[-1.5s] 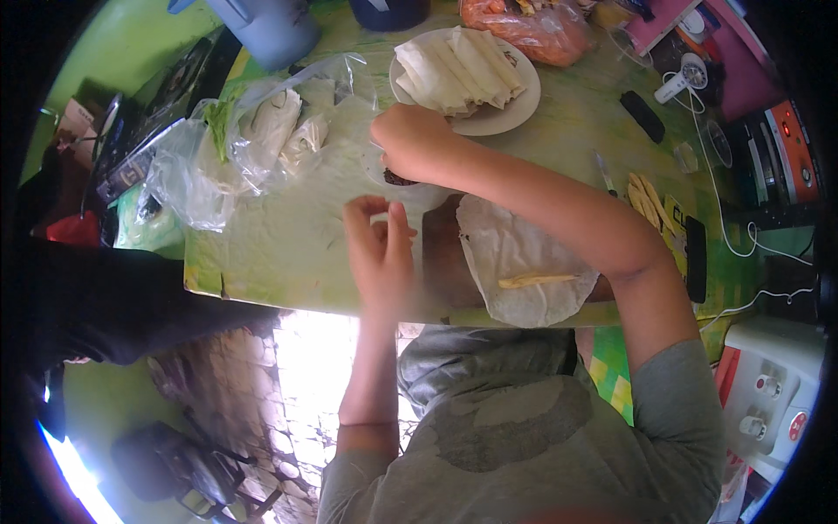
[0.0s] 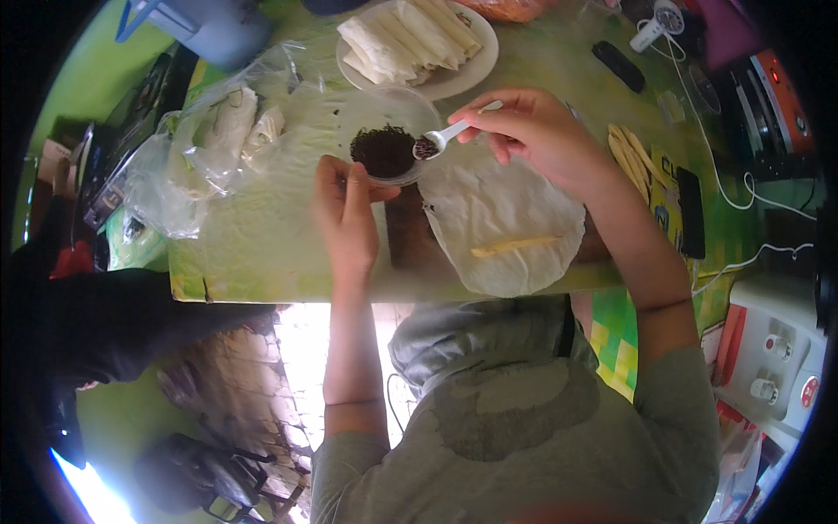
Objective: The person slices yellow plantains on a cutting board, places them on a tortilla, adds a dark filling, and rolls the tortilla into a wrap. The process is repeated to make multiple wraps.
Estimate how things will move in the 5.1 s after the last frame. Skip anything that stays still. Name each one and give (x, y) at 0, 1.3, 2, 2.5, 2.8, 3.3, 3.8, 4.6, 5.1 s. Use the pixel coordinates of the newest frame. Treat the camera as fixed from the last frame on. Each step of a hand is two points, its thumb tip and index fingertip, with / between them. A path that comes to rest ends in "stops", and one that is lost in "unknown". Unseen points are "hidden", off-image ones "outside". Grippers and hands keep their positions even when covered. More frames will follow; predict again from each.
clear plastic tub of chocolate sprinkles: (388, 135) (378, 142) (376, 142) (395, 143) (401, 144) (407, 149) (396, 147) (395, 145) (434, 164)
small white plastic spoon: (449, 132) (535, 235) (545, 239) (489, 157) (438, 158) (434, 169) (546, 205) (564, 228) (433, 154)
left hand: (356, 164)/(362, 176) (341, 173)/(345, 184) (340, 174)/(344, 185) (353, 174)/(360, 184) (360, 175)/(364, 186) (368, 178)/(373, 190) (355, 180)/(358, 193) (354, 180)/(371, 197) (393, 183)/(397, 191)
right hand: (468, 118)/(448, 122) (549, 238)/(541, 229) (560, 251)/(555, 237) (507, 167)/(498, 155) (446, 162)/(435, 151) (439, 161)/(430, 162) (561, 199)/(546, 198) (586, 240)/(574, 227) (466, 176)/(456, 169)

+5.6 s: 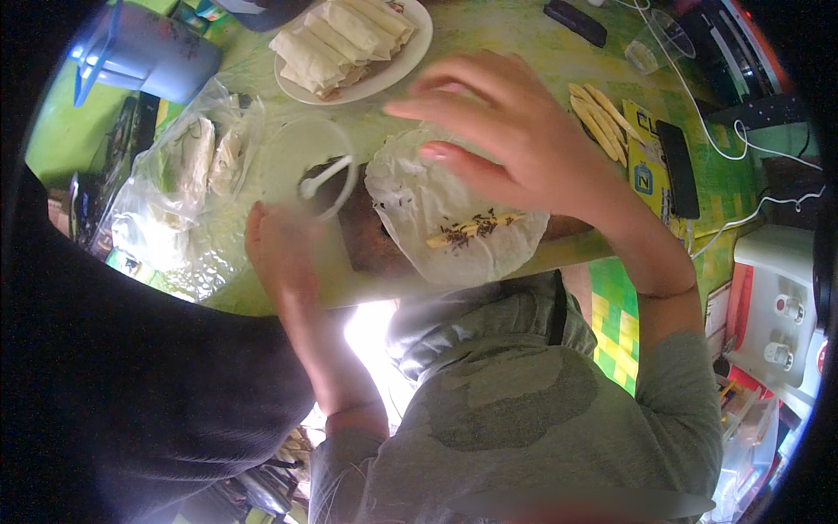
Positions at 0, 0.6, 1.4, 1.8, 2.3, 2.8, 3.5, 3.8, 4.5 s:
clear plastic tub of chocolate sprinkles: (309, 170) (278, 177) stops
small white plastic spoon: (325, 176) (290, 181) stops
thin white tortilla wrapper: (456, 210) (456, 210) (461, 183) (457, 176) (453, 171) (455, 169) (463, 172) (461, 173) (445, 166)
left hand: (283, 208)/(287, 212) (364, 255)/(348, 250) (433, 264)/(436, 261) (420, 233)/(416, 226) (462, 245)/(472, 217) (476, 247)/(469, 214) (481, 234)/(476, 210) stops
right hand: (433, 148)/(397, 114) (524, 283)/(511, 265) (521, 237)/(522, 225) (503, 201)/(505, 191) (498, 210)/(498, 189) (491, 232)/(483, 206) (538, 205)/(553, 188) (533, 200)/(547, 191) (499, 204)/(505, 168)

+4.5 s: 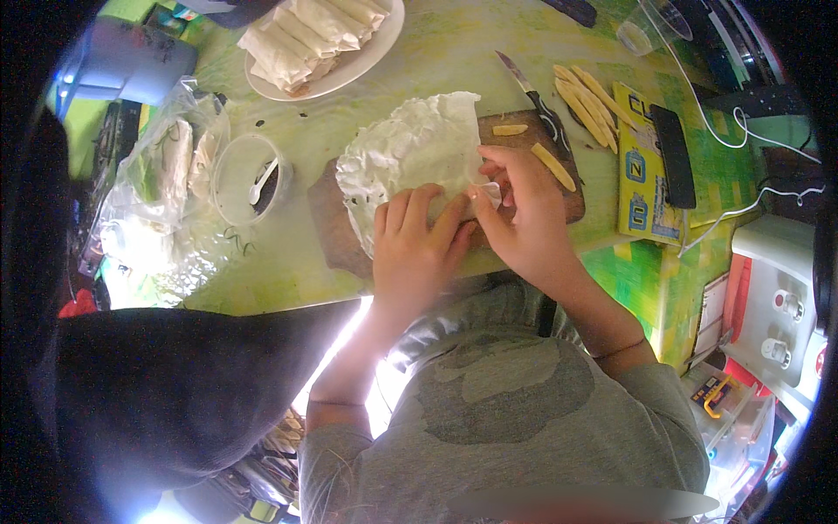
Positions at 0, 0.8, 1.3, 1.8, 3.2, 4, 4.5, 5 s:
thin white tortilla wrapper: (412, 160) (412, 160) (416, 173) (415, 172) (416, 167) (424, 168) (423, 165) (448, 155)
left hand: (463, 228)/(460, 199) (458, 224)/(457, 190) (389, 237)/(376, 215) (381, 242)/(366, 233) (389, 230)/(338, 193) (412, 229)/(396, 186) (395, 207)/(394, 161) (414, 177)/(426, 105)
right hand: (477, 195)/(484, 157) (486, 205)/(479, 181) (475, 227)/(470, 206) (468, 221)/(472, 205) (471, 222)/(425, 204) (475, 226)/(428, 209) (474, 223)/(428, 205) (469, 224)/(444, 209)

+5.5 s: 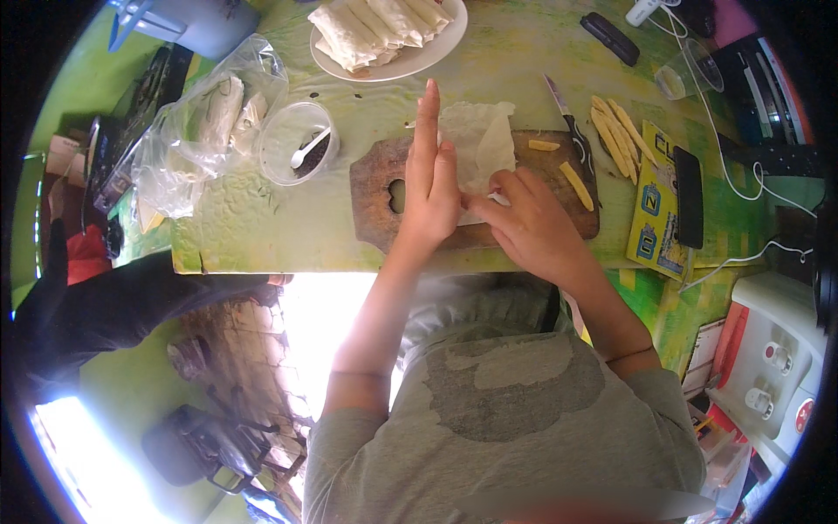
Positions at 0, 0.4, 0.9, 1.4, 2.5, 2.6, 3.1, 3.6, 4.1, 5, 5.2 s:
thin white tortilla wrapper: (477, 157) (477, 157) (464, 162) (469, 162) (468, 163) (468, 161) (466, 161) (466, 159) (466, 158) (478, 184) (478, 184)
left hand: (450, 151)/(437, 82) (450, 136)/(439, 81) (441, 235)/(446, 212) (444, 216)/(449, 200) (449, 227)/(454, 208) (448, 224)/(454, 205) (444, 220)/(452, 202) (442, 211)/(450, 198) (443, 216)/(451, 201) (440, 230)/(445, 218) (440, 223)/(445, 209)
right hand: (496, 222)/(463, 198) (496, 223)/(461, 199) (489, 224)/(465, 191) (508, 207)/(508, 194) (504, 221)/(498, 202) (503, 219)/(498, 201) (495, 218)/(499, 201) (500, 209)/(500, 198) (505, 210)/(495, 188) (519, 223)/(518, 208) (522, 225)/(521, 210)

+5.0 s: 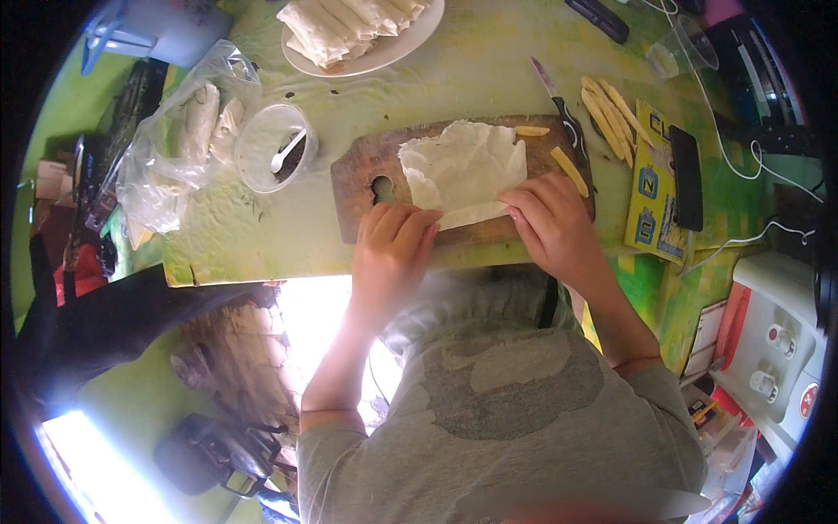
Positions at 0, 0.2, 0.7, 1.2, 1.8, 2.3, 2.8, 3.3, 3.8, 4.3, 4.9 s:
left hand: (428, 226)/(432, 213) (428, 218)/(432, 204) (430, 218)/(436, 205) (430, 221)/(439, 201) (427, 216)/(436, 197) (429, 210)/(431, 195) (429, 208)/(435, 189) (428, 209)/(433, 197) (432, 216)/(433, 201) (430, 207)/(435, 192) (440, 202)/(444, 179)
right hand: (511, 213)/(509, 198) (513, 215)/(512, 200) (502, 218)/(504, 199) (505, 216)/(500, 194) (508, 210)/(505, 189) (504, 206)/(498, 189) (509, 197)/(499, 176) (510, 201)/(501, 183) (510, 202)/(506, 186) (515, 195)/(510, 179) (502, 194)/(502, 177)

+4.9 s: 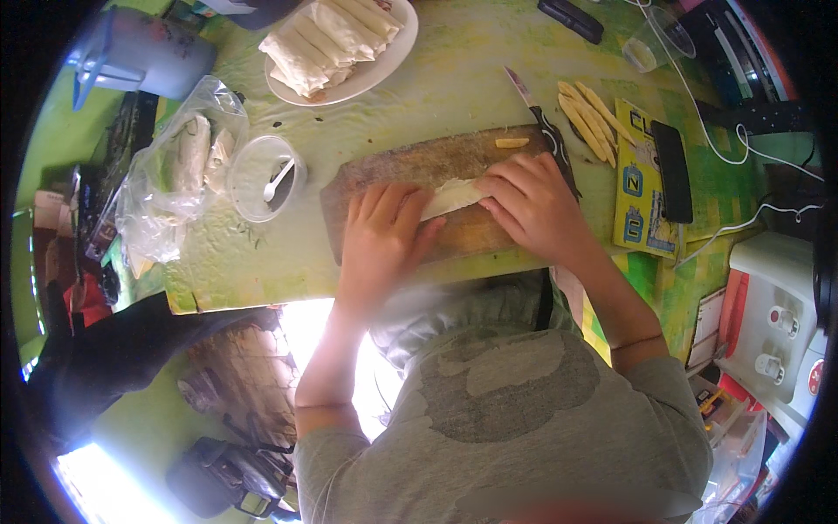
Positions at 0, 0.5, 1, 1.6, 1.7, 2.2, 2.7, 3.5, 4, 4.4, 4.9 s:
thin white tortilla wrapper: (454, 198) (465, 163) (459, 181) (464, 179) (463, 177) (518, 212) (492, 197) (322, 49) (321, 47) (319, 42) (326, 45)
left hand: (427, 220)/(429, 197) (448, 189)/(444, 162) (464, 191)/(463, 178) (469, 197)/(463, 180) (466, 199)/(459, 180) (481, 240)/(473, 187) (431, 208)/(444, 177) (297, 41)/(309, 30) (291, 42)/(308, 28) (276, 44)/(294, 27) (302, 46)/(320, 28)
right hand: (488, 206)/(486, 190) (514, 168)/(514, 136) (476, 189)/(473, 176) (478, 185)/(480, 172) (476, 190)/(476, 173) (495, 236)/(496, 199) (506, 232)/(516, 171) (513, 253)/(511, 211) (507, 252)/(501, 217) (503, 259)/(493, 224) (509, 261)/(503, 229)

